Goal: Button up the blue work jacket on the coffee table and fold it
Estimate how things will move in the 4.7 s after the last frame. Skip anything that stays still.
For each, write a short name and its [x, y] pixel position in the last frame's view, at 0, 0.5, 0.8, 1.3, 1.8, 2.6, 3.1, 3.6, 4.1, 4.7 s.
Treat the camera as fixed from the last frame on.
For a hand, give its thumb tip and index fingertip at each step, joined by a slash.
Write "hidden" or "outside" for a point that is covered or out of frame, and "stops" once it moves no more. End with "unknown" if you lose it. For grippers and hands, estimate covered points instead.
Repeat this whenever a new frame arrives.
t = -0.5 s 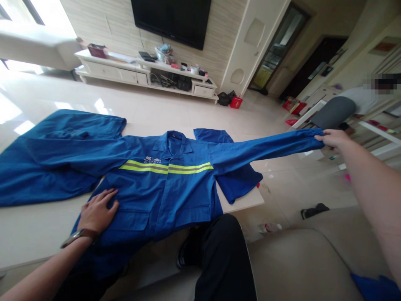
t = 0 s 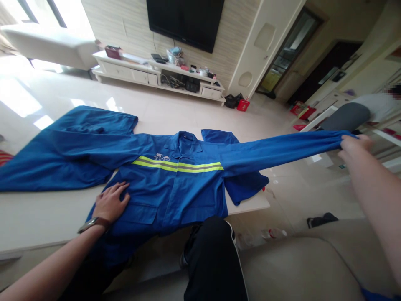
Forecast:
left hand: [129, 192]/[130, 184] [133, 183]/[133, 184] [113, 164]/[126, 163] [134, 176]/[132, 175] [101, 170]/[96, 171] [152, 160]/[155, 152] [139, 174]/[146, 171] [141, 173]/[146, 172] [140, 169]/[140, 174] [156, 144]/[161, 140]

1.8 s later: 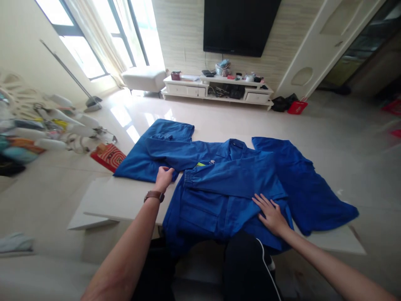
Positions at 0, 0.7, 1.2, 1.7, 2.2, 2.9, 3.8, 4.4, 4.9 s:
blue work jacket with yellow stripes: [226, 192] [224, 192] [226, 194] [226, 193] [228, 194] [227, 196] [229, 192] [232, 184] [225, 196]
left hand: [173, 170]/[170, 170] [211, 165]/[213, 159] [198, 177]/[203, 175] [201, 176]/[203, 175] [200, 173]/[198, 177] [210, 150]/[214, 147] unknown
right hand: [258, 212]/[251, 198] [258, 212]/[251, 198] [277, 200]/[284, 194] unknown

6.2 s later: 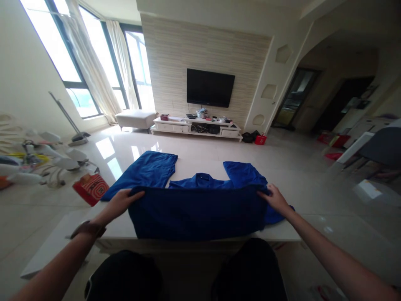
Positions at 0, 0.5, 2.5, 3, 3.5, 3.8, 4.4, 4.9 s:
blue work jacket with yellow stripes: [199, 207] [199, 198] [202, 220] [272, 148] [259, 193] [255, 191] [251, 183] [251, 183]
left hand: [148, 193]/[141, 200] [161, 208]/[154, 210] unknown
right hand: [257, 190]/[263, 192] [240, 207]/[245, 207] [259, 218]/[258, 216] [326, 170]/[319, 169] [271, 208]/[277, 212] [250, 216]/[256, 206] [241, 198]/[248, 193] [246, 257]/[240, 251]

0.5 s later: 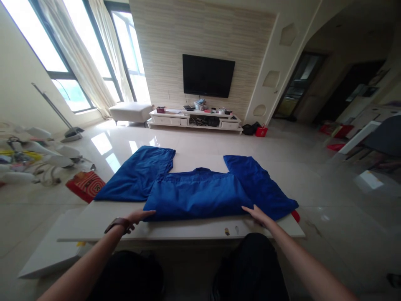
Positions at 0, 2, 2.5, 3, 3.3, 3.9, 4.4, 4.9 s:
blue work jacket with yellow stripes: [198, 196] [201, 224] [279, 142] [262, 189] [257, 187] [252, 179] stops
right hand: [242, 205]/[247, 204] [264, 220]/[262, 217] [341, 167]/[332, 165] [274, 205]/[279, 208] [252, 212]/[258, 202] [242, 194]/[249, 188] [248, 258]/[242, 251] [253, 245]/[245, 243]

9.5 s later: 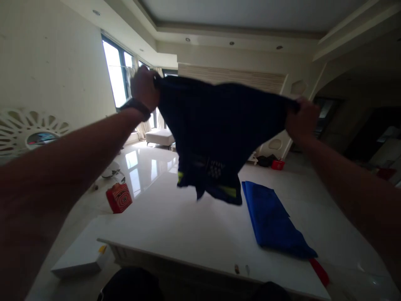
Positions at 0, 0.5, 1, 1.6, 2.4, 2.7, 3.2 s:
blue work jacket with yellow stripes: [213, 134] [200, 156] [200, 217] [199, 216] [203, 210] stops
left hand: [159, 137]/[150, 153] [158, 166]/[159, 163] [159, 254]/[160, 251] [191, 253]/[194, 247] [199, 237]/[198, 236] [197, 235]/[198, 236] [204, 239]/[202, 235]
right hand: [291, 107]/[288, 122] [254, 178]/[250, 176] [248, 257]/[243, 256] [204, 257]/[203, 248] [204, 238]/[204, 239] [206, 234]/[206, 235] [206, 235]/[205, 240]

